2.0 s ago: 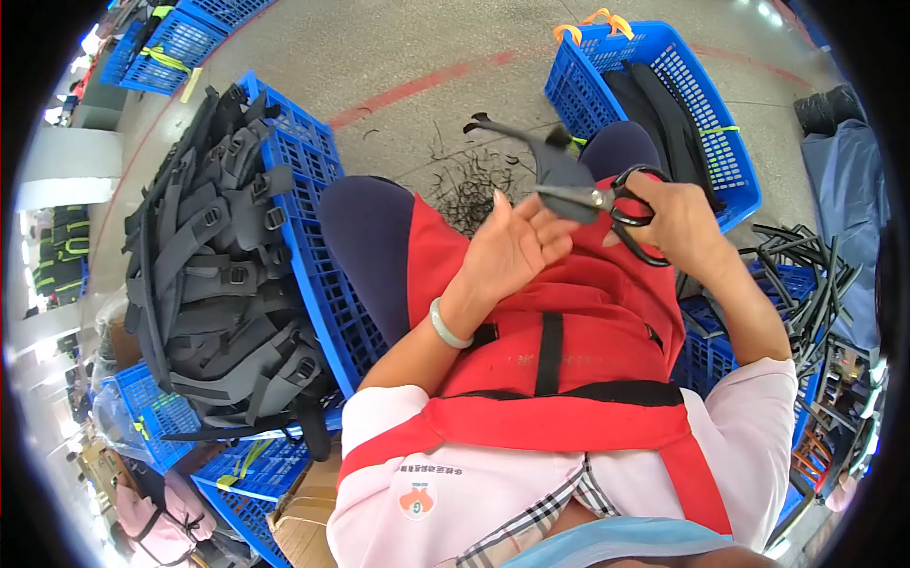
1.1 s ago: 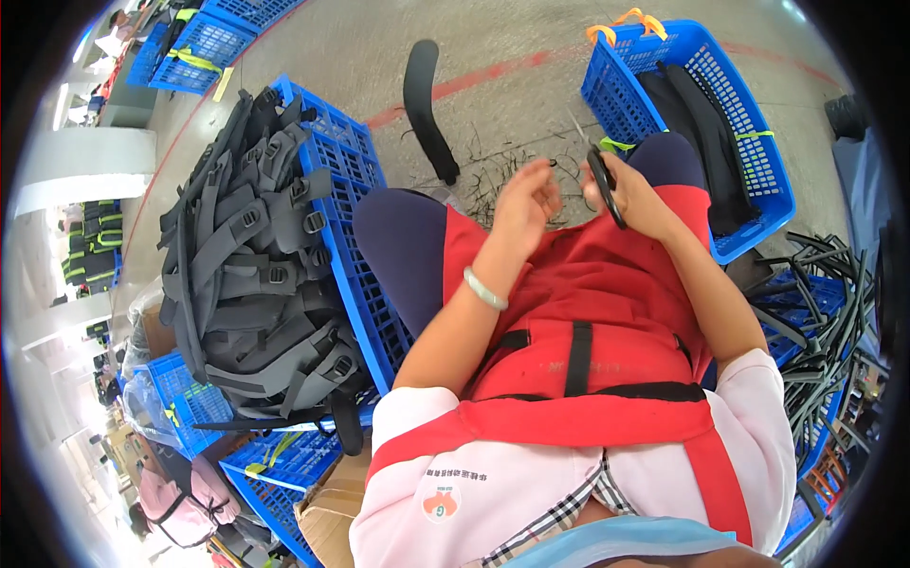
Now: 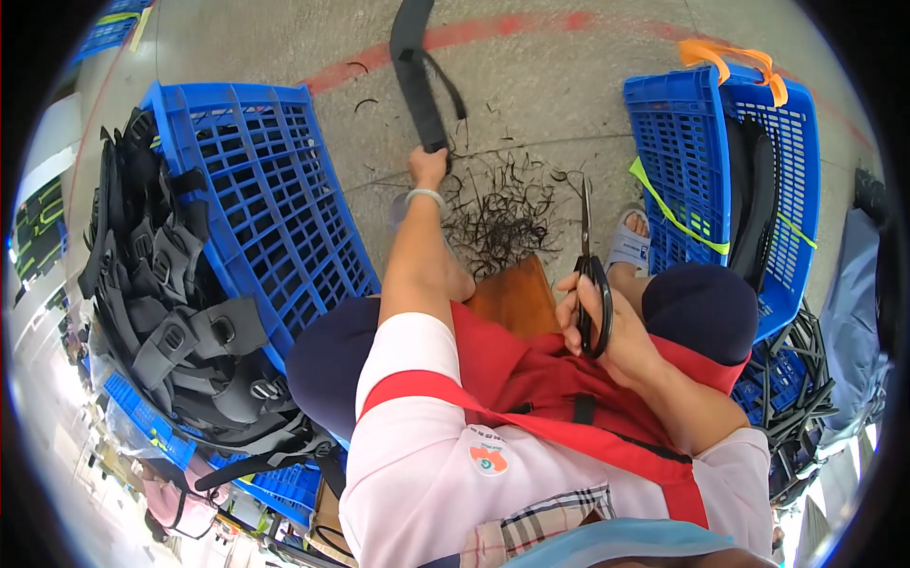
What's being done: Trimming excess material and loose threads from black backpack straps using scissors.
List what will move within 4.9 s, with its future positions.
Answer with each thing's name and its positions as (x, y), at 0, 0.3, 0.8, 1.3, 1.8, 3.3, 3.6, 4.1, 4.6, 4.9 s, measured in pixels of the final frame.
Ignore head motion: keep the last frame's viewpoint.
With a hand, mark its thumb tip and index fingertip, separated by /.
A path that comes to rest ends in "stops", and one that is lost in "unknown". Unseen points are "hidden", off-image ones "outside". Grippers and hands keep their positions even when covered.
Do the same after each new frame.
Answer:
black-handled scissors: (589, 277) (611, 227) (619, 226) (583, 339) (605, 514) (569, 463) (567, 456) stops
black padded backpack strap: (411, 68) (474, 26) (604, 355) outside outside outside outside outside outside outside
left hand: (446, 152)/(426, 148) (503, 83)/(496, 72) (406, 155)/(433, 139) (532, 456)/(563, 432) (492, 522)/(487, 510) (500, 488)/(487, 478) (498, 483)/(488, 475) (499, 482)/(492, 470) (505, 477)/(495, 458) (508, 471)/(500, 455)
right hand: (586, 277)/(561, 290) (605, 222)/(578, 236) (643, 243)/(618, 256) (534, 378)/(554, 349) (577, 527)/(581, 504) (559, 501)/(575, 455) (557, 500)/(572, 447) (554, 500)/(575, 459) (557, 494)/(578, 449) (553, 485)/(576, 455)

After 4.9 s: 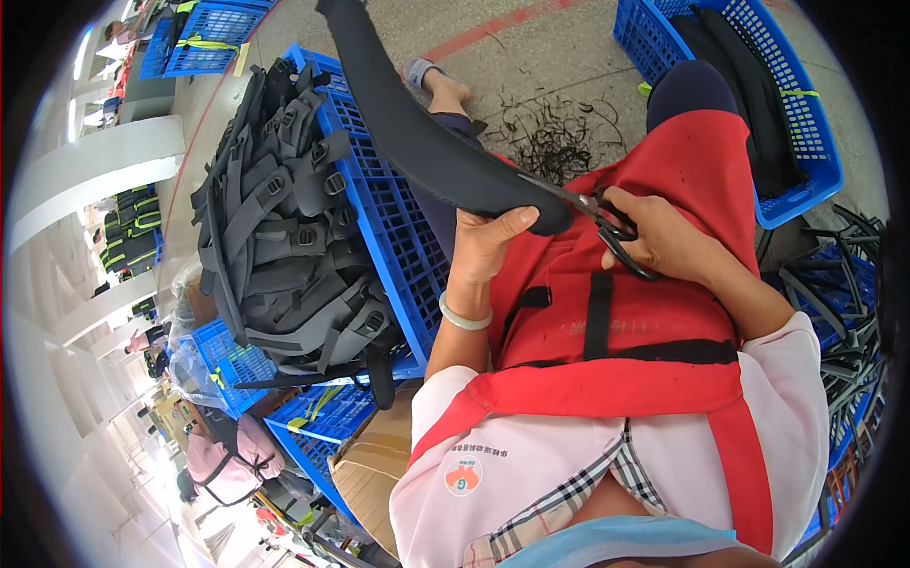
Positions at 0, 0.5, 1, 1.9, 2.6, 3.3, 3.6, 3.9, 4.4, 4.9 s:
black-handled scissors: (594, 214) (584, 206) (649, 157) (561, 185) (582, 151) (765, 113) (753, 122) (786, 162) (807, 160) hidden
black padded backpack strap: (409, 142) (424, 124) (454, 185) (477, 182) (504, 186) (717, 61) (724, 80) hidden hidden hidden
left hand: (531, 212)/(514, 176) (519, 180)/(502, 148) (451, 184)/(447, 162) (503, 197)/(490, 169) (479, 162)/(480, 158) (544, 145)/(553, 140) (561, 154)/(567, 150) (565, 162)/(569, 158) (578, 172)/(582, 168) (606, 45)/outside
right hand: (598, 260)/(615, 222) (599, 216)/(603, 198) (645, 206)/(635, 185) (578, 221)/(587, 185) (568, 178)/(592, 163) (753, 82)/(748, 83) (734, 107)/(734, 112) (780, 147)/(779, 150) (796, 148)/(802, 150) unknown

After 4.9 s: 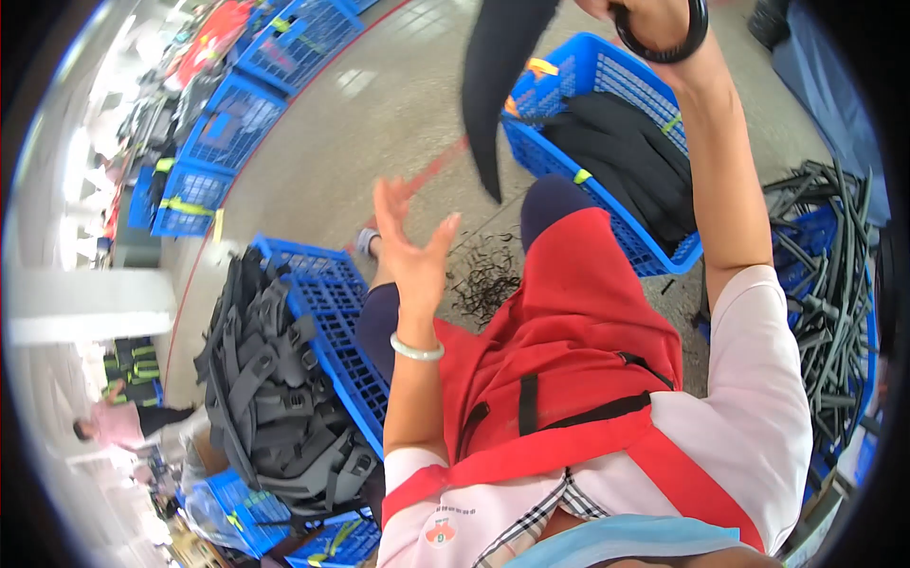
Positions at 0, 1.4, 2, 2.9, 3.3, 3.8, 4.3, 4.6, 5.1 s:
black-handled scissors: (657, 26) (433, 322) (446, 313) (478, 298) (577, 176) (616, 160) (542, 192) (488, 218) (482, 236)
black padded backpack strap: (498, 57) (364, 331) (378, 343) (408, 315) (532, 216) (611, 156) hidden hidden hidden
left hand: (453, 219)/(380, 183) (379, 342)/(372, 325) (372, 357)/(371, 337) (411, 308)/(406, 296) (452, 281)/(457, 267) (477, 301)/(480, 290) (446, 292)/(446, 282) (343, 346)/(340, 339) (286, 393)/(286, 393)
right hand: outside (468, 360)/(455, 316) (468, 356)/(460, 315) (456, 315)/(469, 309) (547, 193)/(562, 205) (598, 163)/(603, 165) (554, 123)/(552, 125) (483, 231)/(487, 232) (487, 248)/(494, 248)

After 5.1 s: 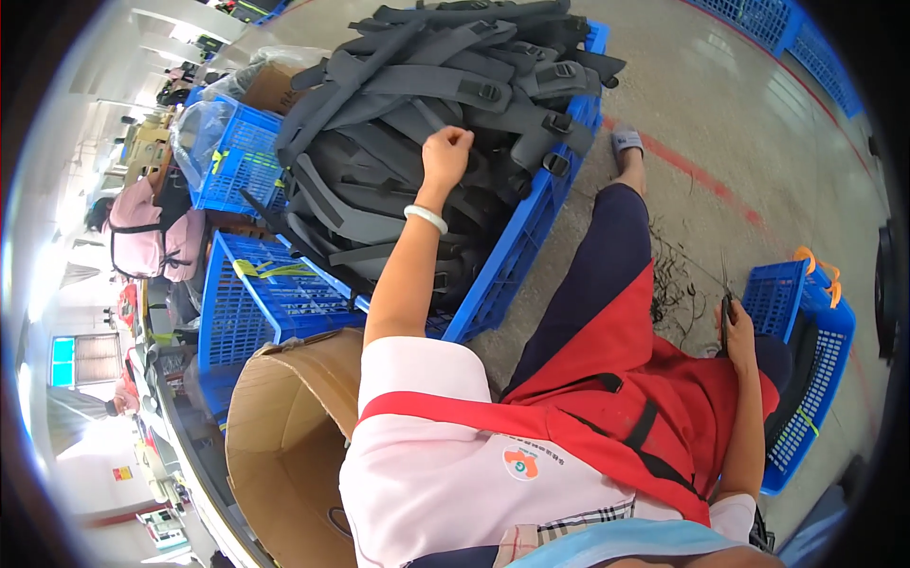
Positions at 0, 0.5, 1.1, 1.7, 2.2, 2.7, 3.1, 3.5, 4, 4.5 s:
black-handled scissors: (728, 301) (717, 303) (724, 304) (704, 311) (704, 304) (703, 313) (698, 310) (703, 312) (710, 310) (737, 307)
black padded backpack strap: hidden hidden hidden hidden hidden hidden hidden (468, 63) (478, 66) (452, 14)
large blue plastic crate of straps: (469, 170) (473, 185) (481, 193) (503, 187) stops
left hand: (463, 132)/(460, 131) (523, 248)/(512, 225) (550, 295)/(544, 276) (391, 57)/(377, 57) (498, 129)/(479, 134) (511, 114)/(503, 114) (489, 51)/(488, 30) (499, 78)/(497, 72) (512, 82)/(515, 74) outside
right hand: (720, 310)/(720, 316) (713, 309)/(716, 309) (719, 318)/(727, 315) (709, 323)/(714, 309) (709, 326)/(717, 309) (708, 333)/(716, 313) (703, 332)/(713, 311) (706, 331)/(717, 308) (713, 331)/(726, 310) (725, 301)/(734, 300)

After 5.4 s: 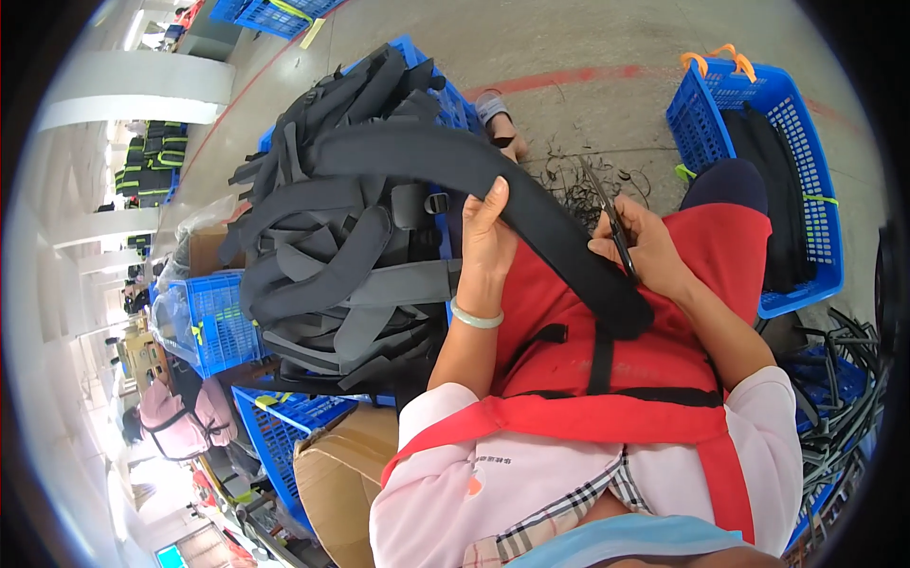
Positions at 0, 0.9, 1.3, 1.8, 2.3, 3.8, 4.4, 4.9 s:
black-handled scissors: (611, 216) (593, 208) (593, 211) (595, 205) (603, 198) (606, 163) (605, 148) (601, 146)
black padded backpack strap: (505, 185) (521, 174) (517, 177) (520, 178) (525, 171) (529, 157) (543, 155) (541, 153)
left hand: (490, 180)/(499, 158) (545, 188)/(541, 163) (524, 176)/(521, 158) (541, 181)/(531, 164) (545, 179)/(530, 154) (524, 154)/(510, 125) (517, 141)/(504, 114) (515, 137)/(503, 107)
right hand: (590, 247)/(607, 236) (595, 260)/(609, 209) (596, 261)/(611, 220) (589, 256)/(612, 208) (597, 257)/(615, 209) (600, 223)/(619, 173) (604, 211)/(620, 152) (601, 215)/(622, 156)

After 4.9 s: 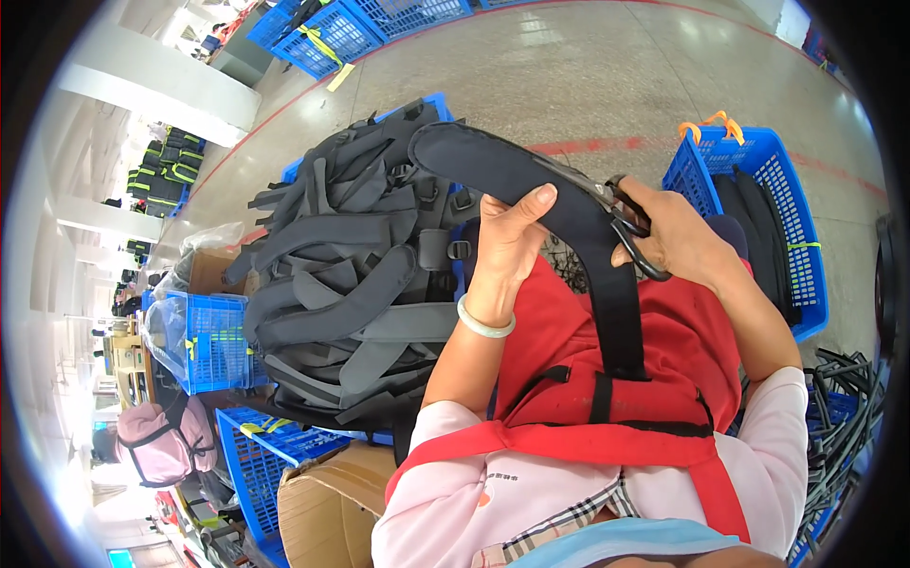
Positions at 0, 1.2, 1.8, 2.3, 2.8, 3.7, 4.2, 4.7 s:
black-handled scissors: (611, 203) (648, 209) (609, 227) (613, 273) (629, 274) (651, 258) (576, 289) (571, 291)
black padded backpack strap: (566, 206) (558, 315) (550, 322) (552, 325) (556, 331) (566, 334) (542, 324) (535, 324)
left hand: (546, 191)/(539, 166) (592, 260)/(580, 221) (580, 263)/(579, 247) (571, 255)/(567, 243) (584, 262)/(582, 251) (602, 273)/(601, 262) (536, 237)/(532, 227) (524, 235)/(521, 229)
right hand: (609, 261)/(628, 212) (618, 226)/(625, 232) (601, 268)/(613, 245) (608, 323)/(628, 274) (624, 319)/(646, 278) (648, 310)/(659, 266) (567, 345)/(589, 291) (558, 339)/(583, 304)

